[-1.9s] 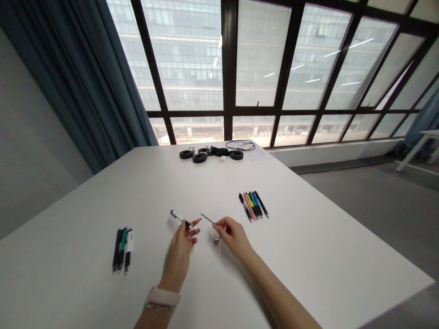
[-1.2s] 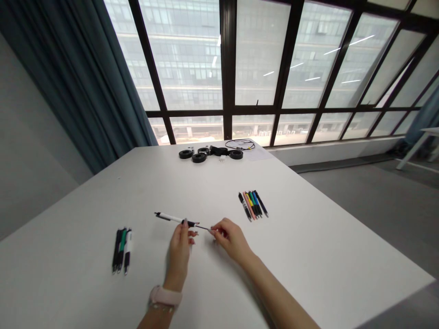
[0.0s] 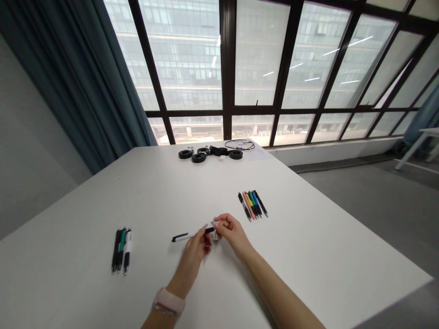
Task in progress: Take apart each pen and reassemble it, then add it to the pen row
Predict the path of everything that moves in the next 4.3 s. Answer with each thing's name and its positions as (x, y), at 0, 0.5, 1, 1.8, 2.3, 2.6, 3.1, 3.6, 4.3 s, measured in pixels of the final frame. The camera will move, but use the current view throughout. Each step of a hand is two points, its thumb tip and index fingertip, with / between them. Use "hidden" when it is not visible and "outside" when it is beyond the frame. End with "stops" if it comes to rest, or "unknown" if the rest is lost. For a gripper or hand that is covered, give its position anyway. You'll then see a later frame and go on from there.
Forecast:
white pen with black grip: (193, 235) (193, 235) (183, 237) (185, 236) stops
thin ink refill: (212, 225) (208, 222) (204, 220) (206, 221) (211, 224) (212, 225) hidden hidden hidden
small silver pen tip: (215, 239) (215, 239) (217, 232) (219, 220) (219, 220) (217, 221) (215, 223) stops
left hand: (207, 226)/(208, 234) (208, 225)/(212, 231) (194, 224)/(196, 227) (195, 225)/(198, 228) (200, 224)/(202, 230) (201, 225)/(203, 232) stops
right hand: (215, 223)/(216, 222) (219, 219)/(214, 221) (214, 235)/(215, 224) (218, 219)/(217, 225) (220, 216)/(216, 217) (216, 219)/(215, 221) (215, 222)/(214, 222) stops

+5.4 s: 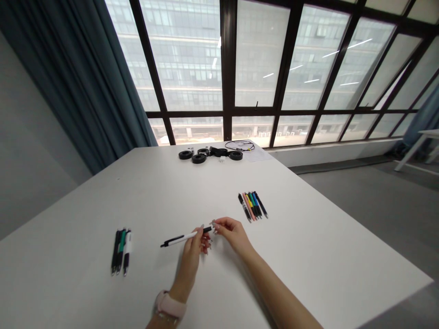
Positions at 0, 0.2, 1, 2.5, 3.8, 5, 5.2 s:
white pen with black grip: (187, 237) (187, 237) (191, 237) (190, 234) (193, 231) stops
right hand: (214, 225)/(214, 224) (214, 225)/(214, 225) (214, 222)/(219, 237) (214, 224)/(218, 234) (214, 223)/(217, 237) (210, 238)/(205, 231) (210, 237)/(207, 233)

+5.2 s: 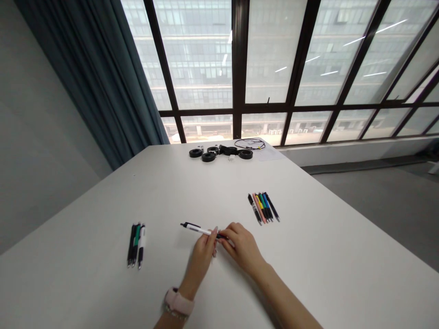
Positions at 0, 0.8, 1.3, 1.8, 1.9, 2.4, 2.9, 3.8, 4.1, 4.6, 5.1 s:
white pen with black grip: (204, 231) (247, 210) (248, 210) (246, 209) (247, 209) (250, 207) (251, 207) stops
white pen with black grip and printed logo: (141, 247) (141, 247) (141, 247) (141, 247) (141, 247) (141, 247) (141, 247) (141, 247) (141, 247) (147, 236) (153, 236)
left hand: (217, 228)/(215, 243) (220, 230)/(216, 245) (220, 229)/(216, 245) (220, 229)/(216, 245) (220, 230)/(216, 245) (220, 230)/(216, 245) (219, 231)/(216, 246) (221, 230)/(217, 245) (200, 229)/(197, 241) (151, 234)/(141, 236) (154, 238)/(145, 242)
right hand: (221, 241)/(217, 237) (255, 219)/(254, 219) (255, 218)/(254, 215) (254, 217)/(256, 216) (254, 217)/(256, 215) (255, 215)/(256, 212) (256, 214)/(257, 211) (229, 231)/(230, 234) (230, 232)/(231, 236) (234, 231)/(235, 235) (234, 231)/(235, 235)

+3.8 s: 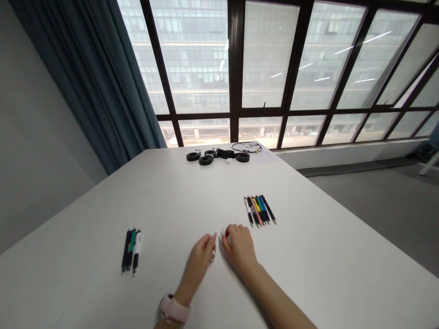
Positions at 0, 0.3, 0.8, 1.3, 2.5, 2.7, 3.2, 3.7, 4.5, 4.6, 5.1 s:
white pen with black grip and printed logo: (136, 252) (136, 252) (144, 241) (150, 241) (196, 230) (201, 231) (204, 239) (204, 244) (201, 241) (200, 243) (203, 236)
left hand: (217, 234)/(213, 249) (197, 234)/(193, 246) (148, 239)/(137, 241) (150, 243)/(141, 247) (202, 226)/(200, 231) (207, 229)/(206, 229) (212, 232)/(212, 241) (212, 234)/(210, 254) (207, 230)/(206, 254) (207, 231)/(208, 252) (203, 229)/(206, 241)
right hand: (226, 234)/(226, 238) (227, 236)/(228, 239) (231, 235)/(231, 238) (231, 235)/(231, 239) (224, 230)/(220, 245) (228, 224)/(218, 249) (229, 221)/(231, 250) (228, 222)/(230, 246) (226, 225)/(228, 246) (226, 225)/(227, 245) (224, 225)/(228, 254)

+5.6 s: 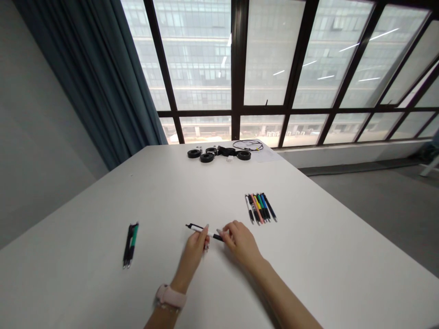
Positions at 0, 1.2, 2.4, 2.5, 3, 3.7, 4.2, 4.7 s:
white pen with black grip and printed logo: (206, 232) (219, 226) (220, 229) (220, 229) (220, 229) (220, 229) (218, 228) (216, 225)
right hand: (222, 231)/(224, 236) (218, 234)/(222, 238) (239, 224)/(241, 231) (239, 224)/(241, 232) (236, 226)/(239, 234) (213, 242)/(222, 242) (213, 240)/(220, 242) (218, 235)/(221, 241)

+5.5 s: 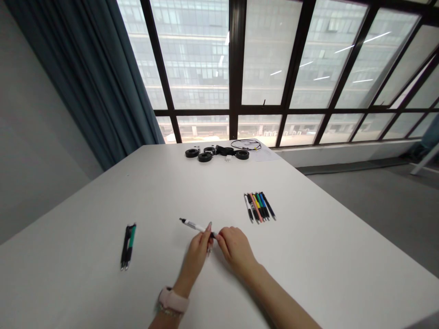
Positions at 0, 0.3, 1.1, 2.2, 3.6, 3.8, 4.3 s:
right hand: (218, 235)/(220, 243) (221, 225)/(224, 246) (220, 232)/(219, 241) (221, 226)/(217, 226) (219, 228)/(215, 225) (219, 227)/(215, 226) (219, 226)/(214, 230)

